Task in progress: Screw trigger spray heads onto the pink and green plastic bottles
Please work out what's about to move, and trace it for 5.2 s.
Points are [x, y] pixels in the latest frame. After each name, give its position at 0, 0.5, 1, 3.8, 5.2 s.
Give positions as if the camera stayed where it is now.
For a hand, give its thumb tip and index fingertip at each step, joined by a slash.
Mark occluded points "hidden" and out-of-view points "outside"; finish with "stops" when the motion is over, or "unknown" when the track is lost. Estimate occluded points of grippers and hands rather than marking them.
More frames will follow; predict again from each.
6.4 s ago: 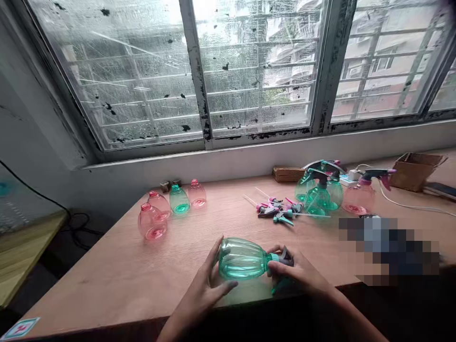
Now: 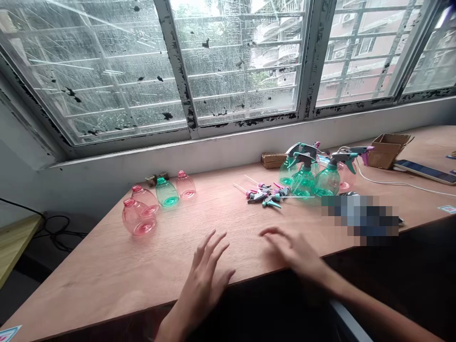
pink plastic bottle: [138, 219] [138, 219] [138, 219] [138, 219] [227, 251]
left hand: [231, 271]/[233, 246] [264, 291]/[268, 253] [261, 296]/[273, 263] [239, 277]/[259, 265] [229, 264]/[215, 238]
right hand: [269, 237]/[262, 235] [219, 276]/[207, 253] unknown

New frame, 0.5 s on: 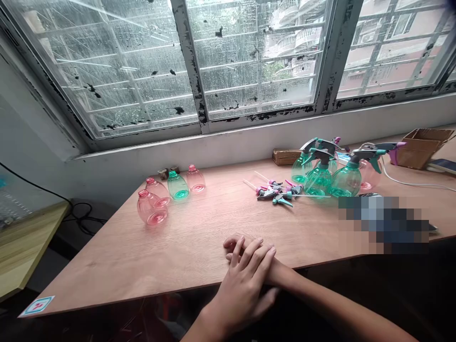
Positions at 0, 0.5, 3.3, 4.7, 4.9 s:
pink plastic bottle: [152, 209] [152, 209] [152, 209] [235, 245] [238, 242]
left hand: [273, 287]/[279, 251] [269, 292]/[283, 261] [247, 272]/[268, 262] [238, 258]/[224, 232] [242, 264]/[226, 231]

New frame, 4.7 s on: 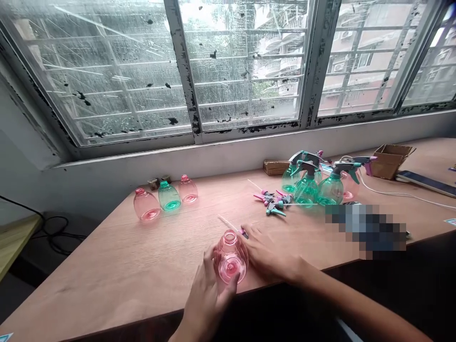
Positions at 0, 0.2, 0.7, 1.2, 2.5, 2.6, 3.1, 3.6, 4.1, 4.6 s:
pink plastic bottle: [231, 259] [233, 256] [227, 249] [220, 248] [218, 248] [217, 247] [214, 246] [232, 259] [236, 254] [237, 258]
pink and grey trigger spray head: [245, 234] [252, 235] [290, 237] [287, 240] [285, 243] [286, 243] [284, 242] [272, 251] [276, 247] [276, 251]
left hand: [233, 273]/[219, 245] [238, 280]/[221, 244] [230, 264]/[213, 234] [211, 255]/[204, 238] [204, 258]/[196, 233] [206, 258]/[196, 233] [204, 256]/[194, 231] [228, 276]/[217, 239] [234, 279]/[219, 234] [231, 276]/[218, 236]
right hand: [245, 245]/[235, 239] [255, 247]/[244, 233] [293, 216]/[288, 216] [284, 219]/[285, 220] [279, 222]/[277, 226] [278, 223]/[277, 225] [276, 228]/[276, 225] [266, 253]/[261, 238] [265, 249]/[264, 244] [263, 257]/[263, 248]

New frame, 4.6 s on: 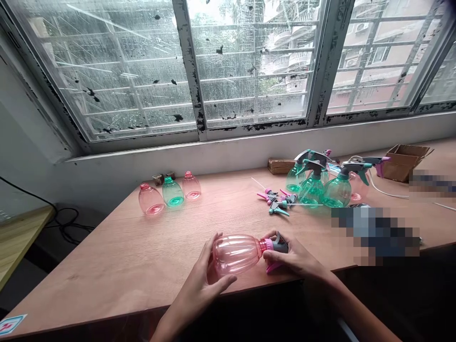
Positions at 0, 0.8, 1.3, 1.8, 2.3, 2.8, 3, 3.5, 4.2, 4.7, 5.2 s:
pink plastic bottle: [237, 255] [237, 257] [236, 252] [238, 251] [240, 254] [242, 256] [242, 256] [242, 247] [239, 252] stops
left hand: [231, 272]/[219, 233] [222, 261]/[221, 236] [231, 274]/[215, 230] [228, 275]/[213, 231] [229, 281]/[214, 233] [229, 285]/[219, 235] [231, 281]/[219, 235] [227, 270]/[222, 239] [228, 275]/[216, 233] [227, 277]/[215, 234] [228, 280]/[214, 233]
right hand: [263, 255]/[264, 246] [263, 255]/[263, 249] [264, 255]/[263, 248] [264, 250]/[263, 244] [266, 248]/[266, 243] [269, 246]/[268, 241] [269, 246]/[268, 240] [268, 244]/[268, 237] [266, 249]/[266, 244] stops

